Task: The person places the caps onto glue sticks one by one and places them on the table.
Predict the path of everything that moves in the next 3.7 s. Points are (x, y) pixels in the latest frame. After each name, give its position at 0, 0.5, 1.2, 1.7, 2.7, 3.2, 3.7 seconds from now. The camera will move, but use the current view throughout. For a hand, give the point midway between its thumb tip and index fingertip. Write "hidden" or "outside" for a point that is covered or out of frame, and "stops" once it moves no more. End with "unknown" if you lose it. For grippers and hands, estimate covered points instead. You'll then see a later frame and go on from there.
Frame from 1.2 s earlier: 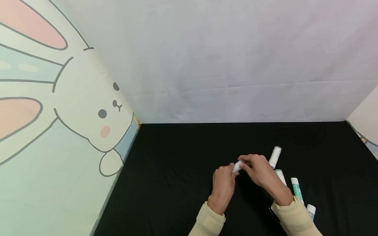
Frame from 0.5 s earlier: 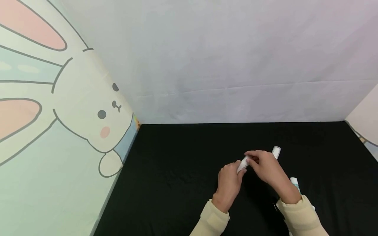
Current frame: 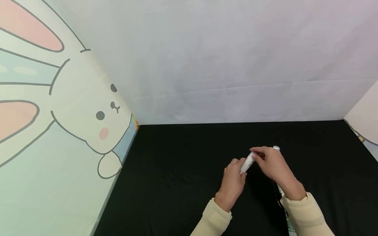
white glue stick: (247, 163) (252, 161) (258, 157) (259, 154) (261, 153) stops
left hand: (249, 168) (253, 167) (258, 163) (260, 162) (263, 162) stops
right hand: (254, 154) (259, 150) (265, 146) stops

